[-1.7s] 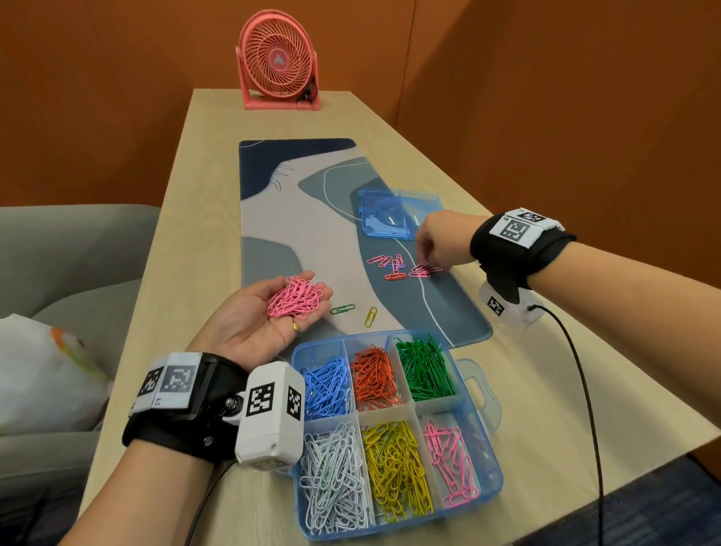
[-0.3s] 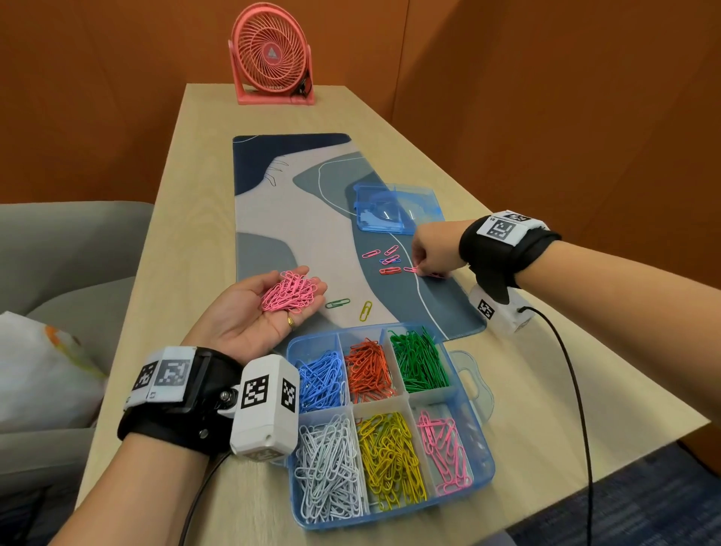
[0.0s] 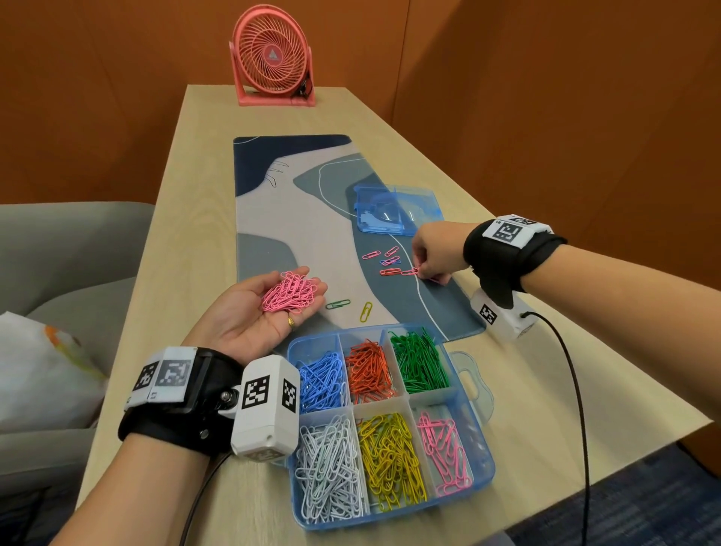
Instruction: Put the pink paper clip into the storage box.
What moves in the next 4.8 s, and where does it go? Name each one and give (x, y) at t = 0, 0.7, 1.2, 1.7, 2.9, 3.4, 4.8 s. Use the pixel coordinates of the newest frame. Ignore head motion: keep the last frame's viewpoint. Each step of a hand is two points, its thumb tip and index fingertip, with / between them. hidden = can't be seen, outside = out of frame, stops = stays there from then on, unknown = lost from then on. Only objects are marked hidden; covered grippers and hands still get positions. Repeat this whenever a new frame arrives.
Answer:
bunch of pink paper clips: (288, 293) (291, 294) (289, 293) (275, 286) (274, 289) (277, 290) (240, 284)
pink paper clip: (410, 272) (353, 253) (296, 327) (286, 353) (286, 353) (286, 353) hidden
pink paper clip: (392, 251) (392, 251) (392, 251) (392, 251) (393, 251) (349, 251) hidden
left hand: (281, 274)/(311, 272) (282, 275)/(311, 274) (283, 275)/(312, 275) (266, 269)/(296, 267) (265, 271)/(295, 267) (268, 273)/(296, 270) (236, 266)/(264, 262)
right hand: (416, 271)/(422, 271) (368, 262)/(365, 261) (293, 261)/(284, 264) (406, 263)/(401, 268) (396, 247)/(396, 249) (362, 245)/(355, 246) (284, 300)/(284, 297)

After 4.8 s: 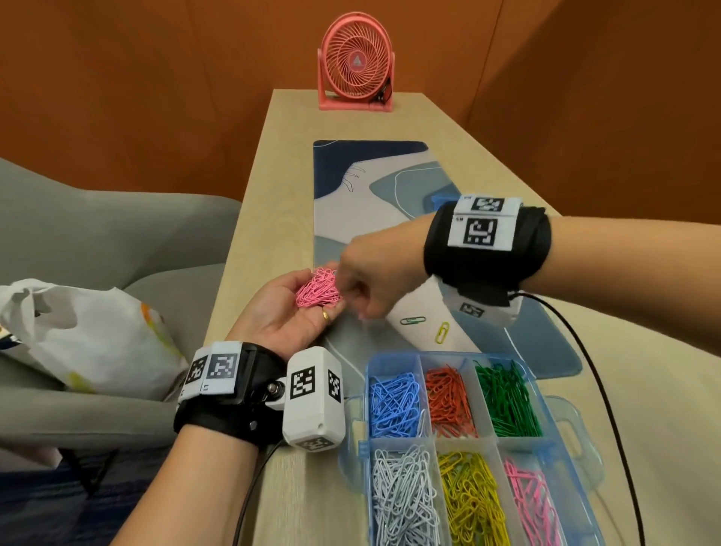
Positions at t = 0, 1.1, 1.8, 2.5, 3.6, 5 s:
bunch of pink paper clips: (319, 288) (352, 298) (352, 298) (357, 300) stops
pink paper clip: (470, 280) (470, 280) (466, 276) (379, 275) hidden hidden
left hand: (317, 271)/(345, 269) (344, 280)/(374, 280) (343, 280)/(374, 280) (349, 283)/(379, 284) (347, 281)/(377, 281) (358, 284)/(382, 284)
right hand: (363, 311)/(364, 308) (454, 269)/(454, 268) (467, 276)/(469, 278) (387, 268)/(374, 269) (480, 291)/(485, 294) (468, 339)/(464, 336)

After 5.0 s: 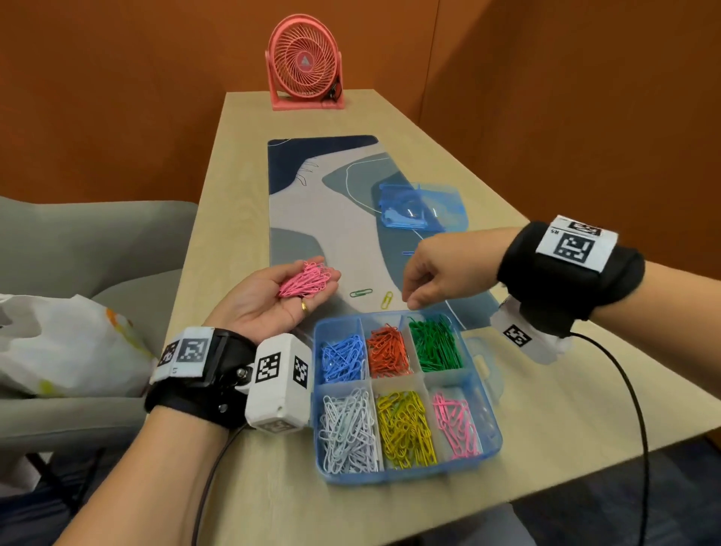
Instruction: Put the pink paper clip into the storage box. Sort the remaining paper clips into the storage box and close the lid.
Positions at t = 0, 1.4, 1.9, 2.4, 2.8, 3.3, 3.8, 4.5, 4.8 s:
bunch of pink paper clips: (305, 280) (421, 358) (444, 398) (443, 413) stops
pink paper clip: hidden hidden hidden hidden (423, 350) (423, 350) (419, 362) (433, 335) (427, 361)
left hand: (305, 263)/(327, 261) (419, 340)/(441, 339) (444, 358)/(465, 360) (440, 314)/(448, 324) (314, 245)/(337, 256) (283, 258)/(307, 257) (306, 325)/(327, 301) (315, 329)/(329, 303) (313, 327)/(329, 304)
right hand: (403, 300)/(402, 300) (429, 382)/(442, 367) (447, 377)/(454, 378) (448, 352)/(443, 357) (434, 298)/(425, 299) (426, 322)/(416, 322) (418, 370)/(410, 368) (435, 336)/(427, 340) (434, 348)/(429, 356)

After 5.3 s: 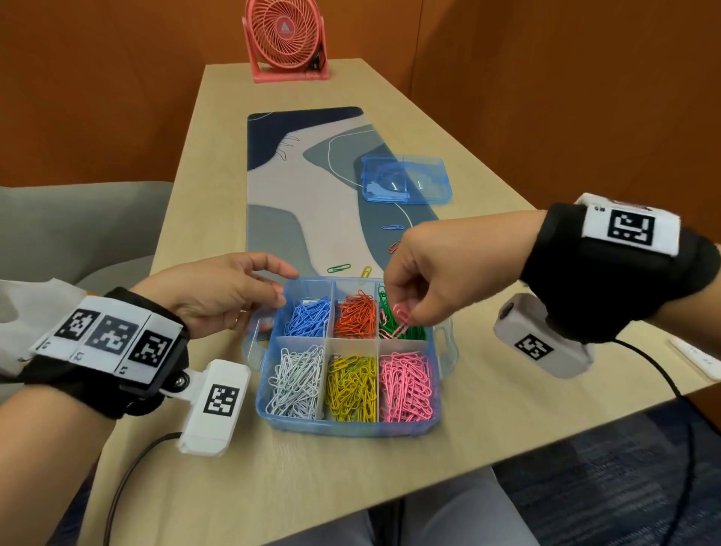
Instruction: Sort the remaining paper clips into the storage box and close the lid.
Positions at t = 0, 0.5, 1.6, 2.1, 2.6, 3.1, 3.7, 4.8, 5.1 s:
pink paper clip: (385, 333) (385, 333) (385, 333) (385, 333) (385, 333) (385, 333) (390, 319) hidden hidden
left hand: (283, 304)/(298, 282) (369, 298)/(370, 297) (368, 315)/(386, 330) (349, 344)/(354, 344) (350, 344)/(354, 341) (353, 344)/(356, 343) (354, 341)/(357, 343) (351, 343)/(353, 342) (348, 340)/(355, 342)
right hand: (401, 314)/(402, 316) (396, 301)/(388, 303) (378, 322)/(386, 315) (384, 309)/(394, 318) (392, 305)/(382, 318) (397, 288)/(385, 303) (381, 309)/(380, 321) (391, 329)/(393, 339) (395, 332)/(393, 351)

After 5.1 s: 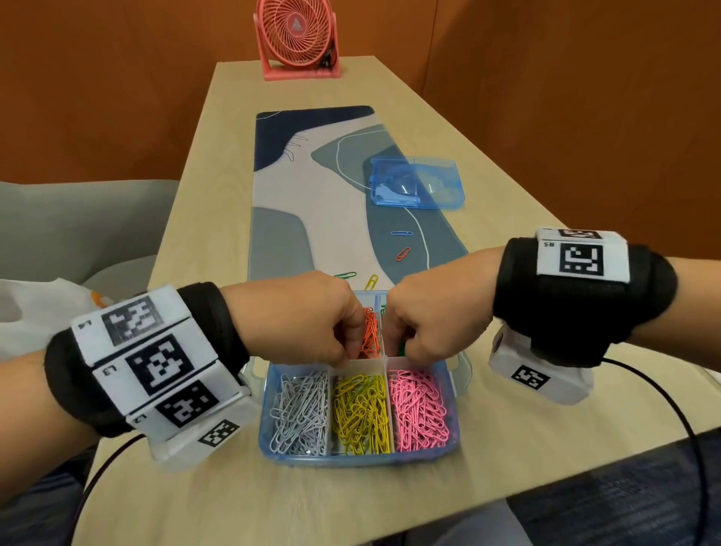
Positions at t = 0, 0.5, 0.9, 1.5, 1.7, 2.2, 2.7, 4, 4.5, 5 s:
small tangle of green paper clips: hidden hidden hidden hidden hidden hidden hidden (389, 310) (382, 321) (371, 313)
left hand: (350, 356)/(357, 360) (351, 356)/(356, 361) (350, 355)/(357, 362) (351, 355)/(356, 362) (351, 355)/(356, 362) (353, 358)/(356, 362) (354, 357)/(355, 361) (393, 330)/(377, 307) (374, 323)/(368, 322) (360, 317)/(354, 316)
right hand: (400, 349)/(398, 369) (404, 362)/(399, 373) (405, 362)/(411, 373) (405, 368)/(416, 360) (403, 353)/(421, 352) (404, 345)/(420, 354) (406, 343)/(402, 346) (390, 306)/(404, 318) (414, 325)/(406, 350) (406, 340)/(431, 325)

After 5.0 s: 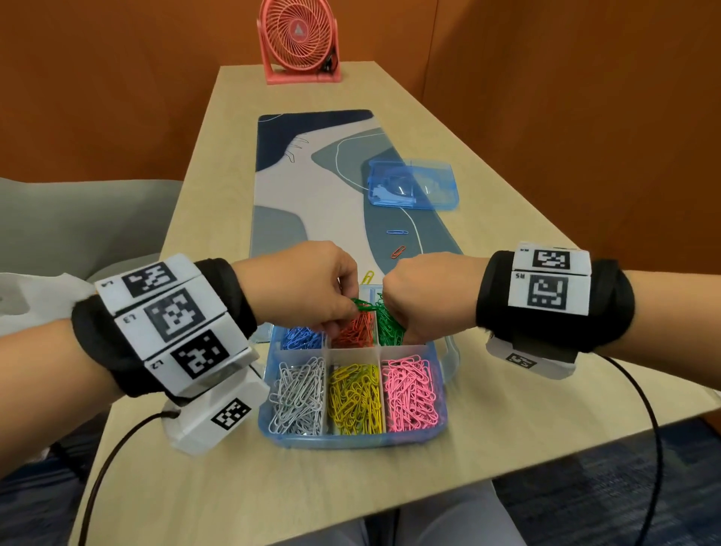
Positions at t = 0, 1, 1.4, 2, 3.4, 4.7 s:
pink paper clip: hidden (404, 301) (409, 285) hidden hidden hidden
green paper clip: (341, 269) (341, 269) (341, 269) (341, 269) (332, 251) (340, 293)
red paper clip: (398, 252) (398, 252) (398, 252) (398, 252) (382, 286) hidden
left hand: (356, 308)/(350, 308) (381, 327)/(376, 323) (385, 339)/(400, 333) (312, 261)/(314, 263) (322, 255)/(331, 248) (327, 298)/(334, 294)
right hand: (399, 331)/(422, 316) (402, 287)/(408, 301) (414, 279)/(407, 283) (399, 316)/(397, 321) (384, 281)/(379, 279) (400, 284)/(391, 287)

